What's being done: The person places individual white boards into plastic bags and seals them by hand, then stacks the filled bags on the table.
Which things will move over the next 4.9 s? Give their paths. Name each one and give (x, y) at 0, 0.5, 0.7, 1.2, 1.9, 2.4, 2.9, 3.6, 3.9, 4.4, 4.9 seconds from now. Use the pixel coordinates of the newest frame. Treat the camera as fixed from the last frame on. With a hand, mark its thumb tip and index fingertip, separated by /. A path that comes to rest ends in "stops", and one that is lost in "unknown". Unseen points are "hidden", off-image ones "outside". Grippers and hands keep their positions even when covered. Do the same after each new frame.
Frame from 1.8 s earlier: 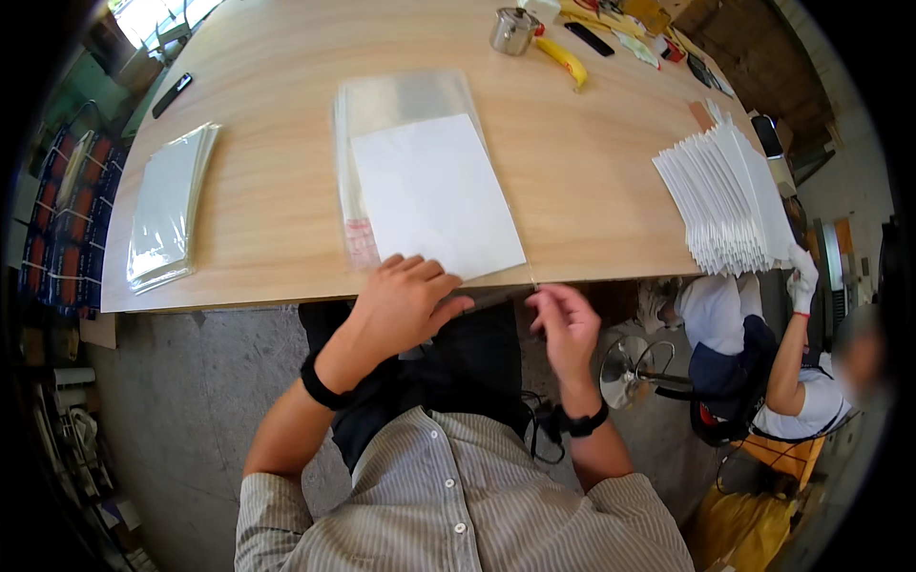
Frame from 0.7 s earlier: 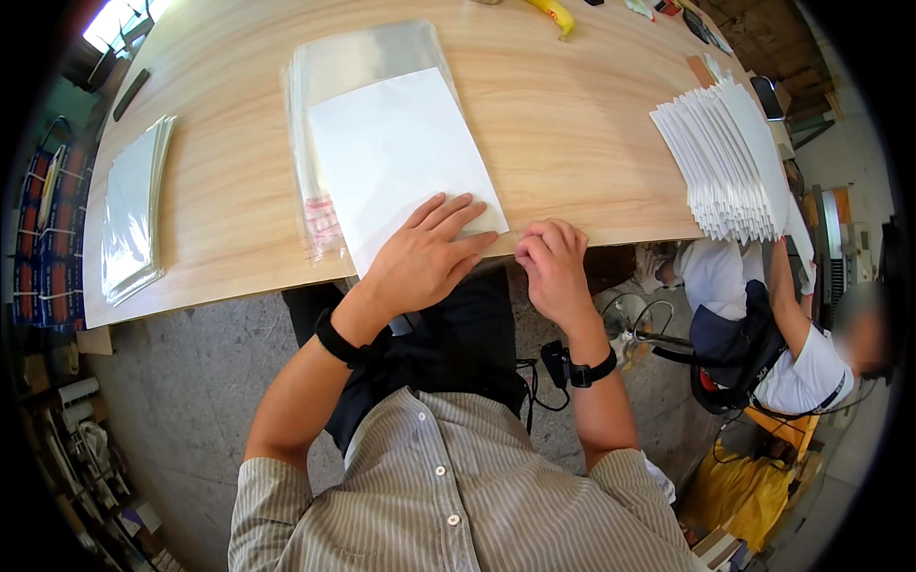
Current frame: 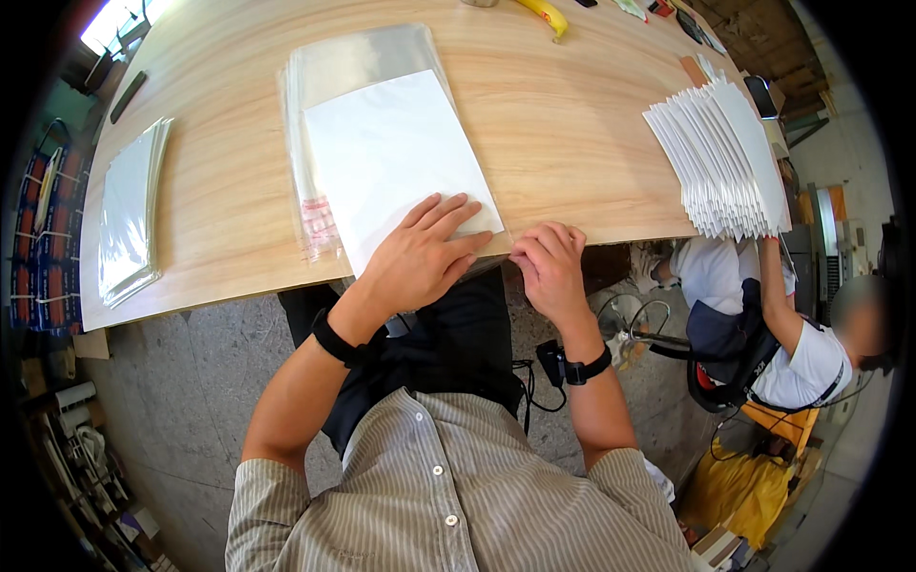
white board in clear plastic bag: (398, 163) (400, 162) (399, 161) (399, 162) (397, 165) (397, 165) (397, 165) (397, 165) (395, 175) stops
thin clear adhesive backing strip: hidden hidden (478, 263) (438, 366) (590, 279) (607, 266) hidden hidden hidden hidden hidden
left hand: (469, 258)/(487, 237) (467, 258)/(487, 238) (466, 256)/(486, 237) (462, 252)/(485, 236) (426, 291)/(453, 254) (369, 299)/(383, 259) (355, 298)/(363, 260) (375, 303)/(395, 277) (367, 298)/(370, 284) (351, 307)/(352, 297) (338, 301)/(338, 297)
right hand: (514, 256)/(518, 253) (515, 256)/(516, 254) (517, 257)/(516, 256) (505, 410)/(501, 407) (619, 269)/(622, 258) (624, 264)/(622, 243) (617, 279)/(630, 241) (523, 289)/(514, 242) (492, 262)/(484, 242) (487, 263)/(484, 247) (485, 260)/(494, 255)

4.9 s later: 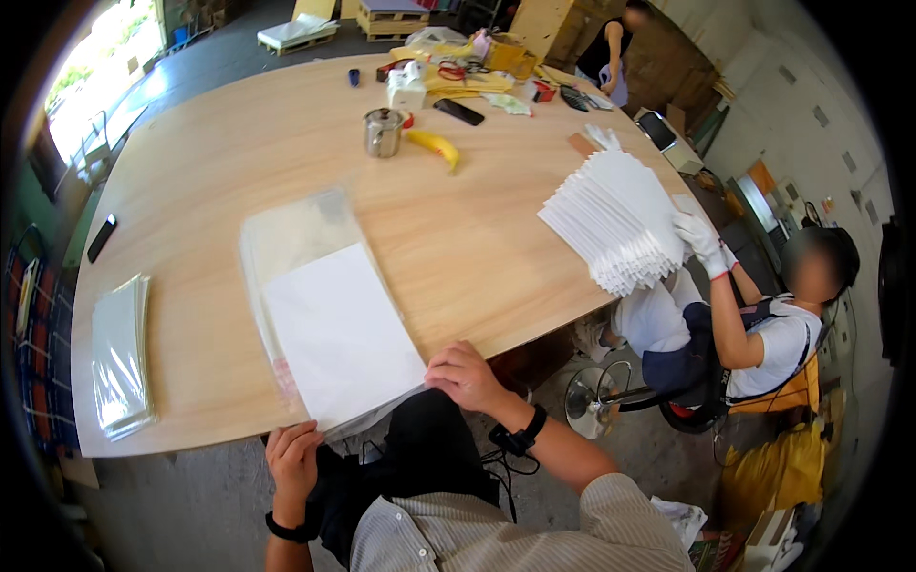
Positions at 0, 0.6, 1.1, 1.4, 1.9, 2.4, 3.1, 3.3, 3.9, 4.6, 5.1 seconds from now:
white board in clear plastic bag: (341, 333) (335, 330) (334, 332) (331, 332) (335, 329) (333, 330) (332, 325) (332, 327) (329, 333) (281, 349) (118, 346)
left hand: (315, 437)/(315, 434) (316, 430)/(302, 414) (303, 422)/(298, 413) (294, 423)/(290, 415) (312, 421)/(306, 416) (312, 417)/(297, 417) (369, 432)/(354, 387) (345, 437)/(324, 394) (329, 446)/(305, 415) (288, 453)/(280, 419) (121, 420)/(120, 410)
right hand: (427, 384)/(432, 378) (415, 377)/(424, 374) (406, 381)/(415, 375) (405, 376)/(414, 374) (414, 364)/(430, 364) (413, 357)/(436, 361) (382, 408)/(375, 377) (418, 374)/(419, 345) (409, 359)/(422, 349) (361, 390)/(359, 368) (403, 377)/(391, 367)

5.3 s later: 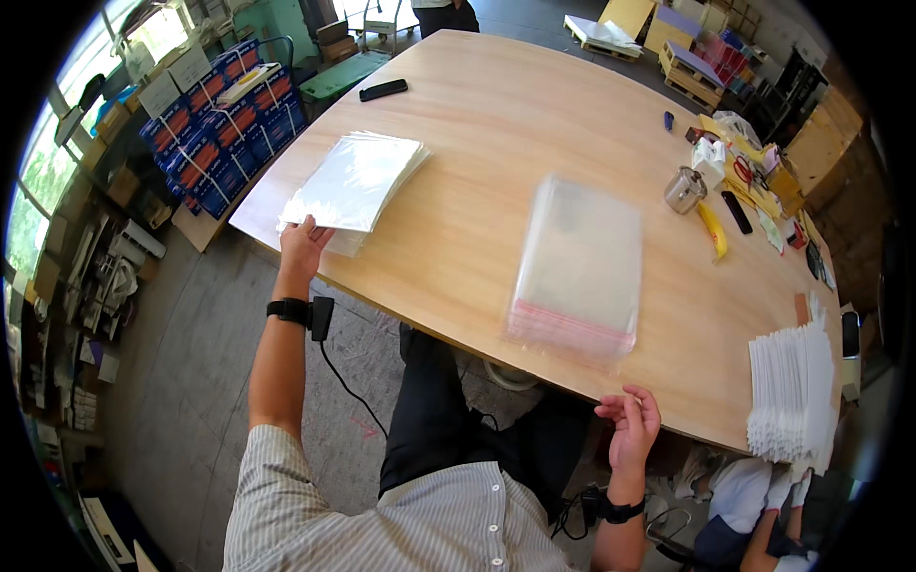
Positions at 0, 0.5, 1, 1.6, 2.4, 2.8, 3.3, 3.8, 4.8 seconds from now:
clear plastic bag: (578, 267) (578, 267) (575, 274) (590, 284) (581, 276) stops
thin clear adhesive backing strip: hidden hidden hidden hidden hidden hidden (614, 299) (630, 273) (559, 236)
left hand: (310, 214)/(313, 209) (366, 235)/(353, 215) (532, 318)/(538, 297) (524, 352)/(538, 316) (536, 350)/(546, 346) (532, 314)/(539, 311) (540, 284)/(544, 284) (566, 268)/(565, 262) (550, 324)/(547, 310)
right hand: (632, 396)/(626, 387) (646, 394)/(643, 387) (585, 357)/(602, 329) (591, 366)/(615, 334) (613, 353)/(622, 329) (597, 384)/(623, 344) (678, 314)/(669, 315) (694, 276)/(692, 279) (589, 343)/(576, 342)

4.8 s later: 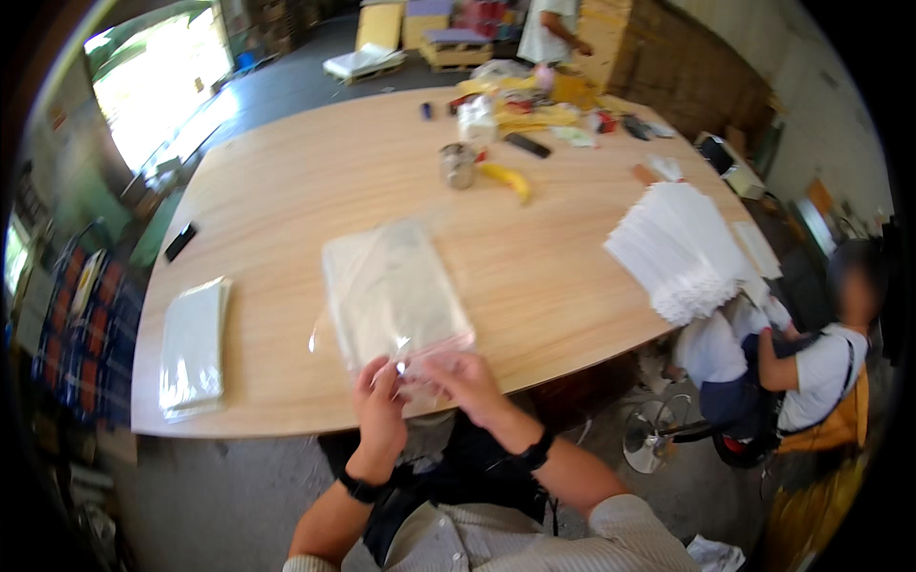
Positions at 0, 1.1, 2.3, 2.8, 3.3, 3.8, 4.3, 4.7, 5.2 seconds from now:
white board: hidden hidden (716, 237) (708, 233) (710, 232) (700, 241) (700, 255) (668, 305) (541, 427)
thin clear adhesive backing strip: (348, 293) (304, 275) hidden hidden hidden hidden hidden hidden hidden
left hand: (390, 368)/(385, 357) (388, 356)/(389, 351) (413, 428)/(417, 391) (390, 428)/(389, 394) (392, 425)/(392, 393) (388, 425)/(388, 394) (390, 416)/(392, 397) (399, 408)/(401, 393) (417, 382)/(410, 382)
right hand: (427, 363)/(419, 368) (471, 368)/(456, 370) (721, 293)/(726, 289) (716, 290)/(719, 280) (721, 283)/(722, 279) (725, 295)/(712, 306) (716, 311)/(714, 310) (711, 379)/(703, 360) (625, 460)/(611, 442)

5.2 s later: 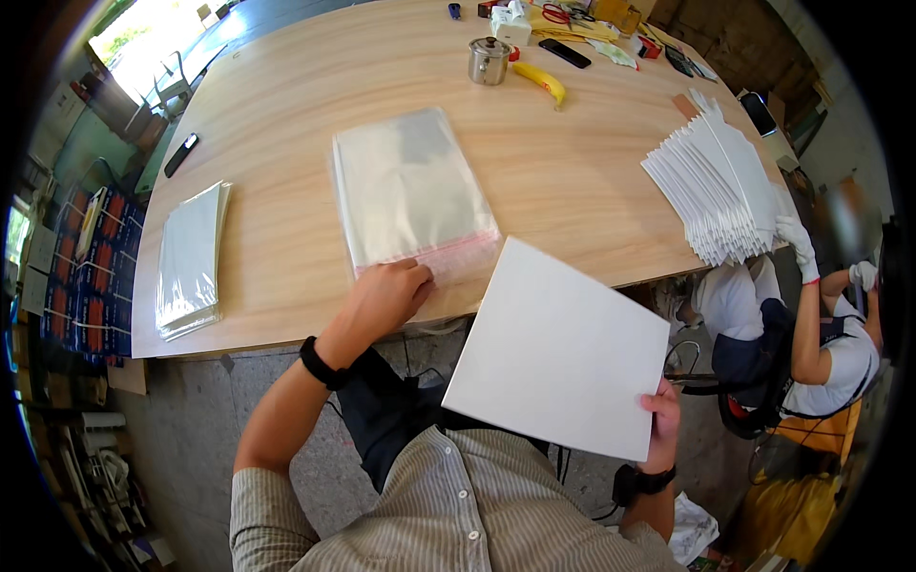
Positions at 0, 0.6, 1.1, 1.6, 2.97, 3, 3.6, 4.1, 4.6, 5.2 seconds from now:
white board: (561, 347) (563, 340) (550, 332) (533, 324) (505, 288) (502, 286) (484, 271) (441, 256) (462, 245) (462, 266)
clear plastic bag: (417, 212) (430, 217) (428, 214) (417, 220) (412, 217) (411, 216) (419, 199) (411, 189) (413, 193) (412, 210)
left hand: (428, 286)/(420, 286) (468, 281)/(462, 282) (482, 292)/(472, 294) (432, 330)/(417, 318) (435, 323)/(430, 312) (434, 324)/(429, 312) (434, 286)/(430, 244) (447, 284)/(436, 239) (383, 293)/(348, 243) (399, 291)/(411, 274)
right hand: (643, 399)/(630, 376) (624, 393)/(616, 374) (586, 390)/(581, 376) (583, 386)/(579, 367) (552, 339)/(545, 338) (549, 336)/(542, 336) (513, 319)/(505, 318) (478, 295)/(468, 293) (510, 314)/(505, 305) (518, 328)/(510, 316)

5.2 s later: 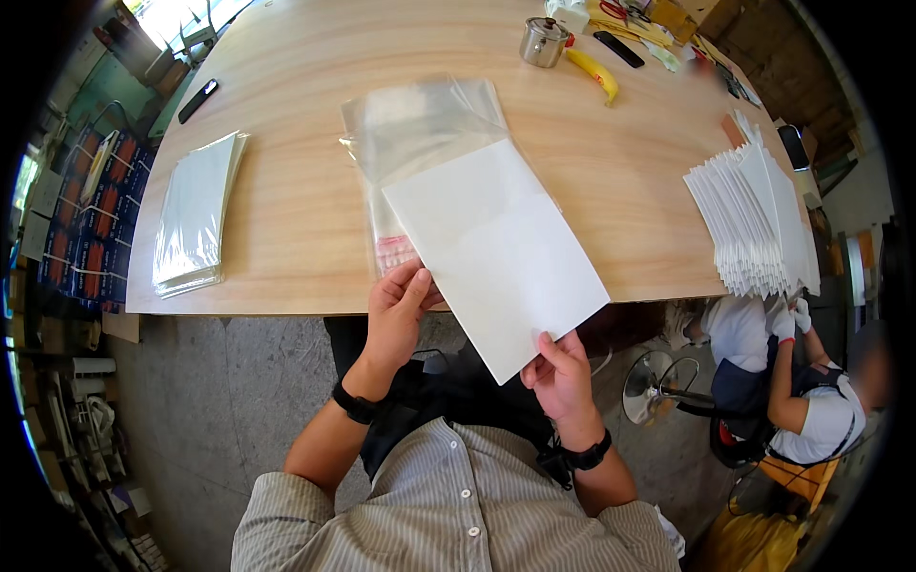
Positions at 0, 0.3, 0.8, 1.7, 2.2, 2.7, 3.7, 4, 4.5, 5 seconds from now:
white board: (494, 255) (491, 261) (489, 265) (478, 210) (465, 209) (469, 212) stops
clear plastic bag: (448, 186) (446, 194) (468, 229) (473, 206) (465, 206) (468, 208) stops
left hand: (424, 273)/(438, 256) (431, 288)/(443, 278) (445, 349)/(455, 341) (442, 350)/(453, 337) (420, 324)/(429, 316) (437, 336)/(433, 333) (517, 304)/(548, 279) stops
right hand: (543, 331)/(535, 315) (543, 335)/(533, 319) (532, 333)/(523, 326) (500, 288)/(499, 263) (521, 311)/(503, 307) (558, 298)/(560, 287) (561, 294)/(561, 294) (562, 304)/(563, 303) (561, 297)/(562, 295) (553, 336)/(548, 335)

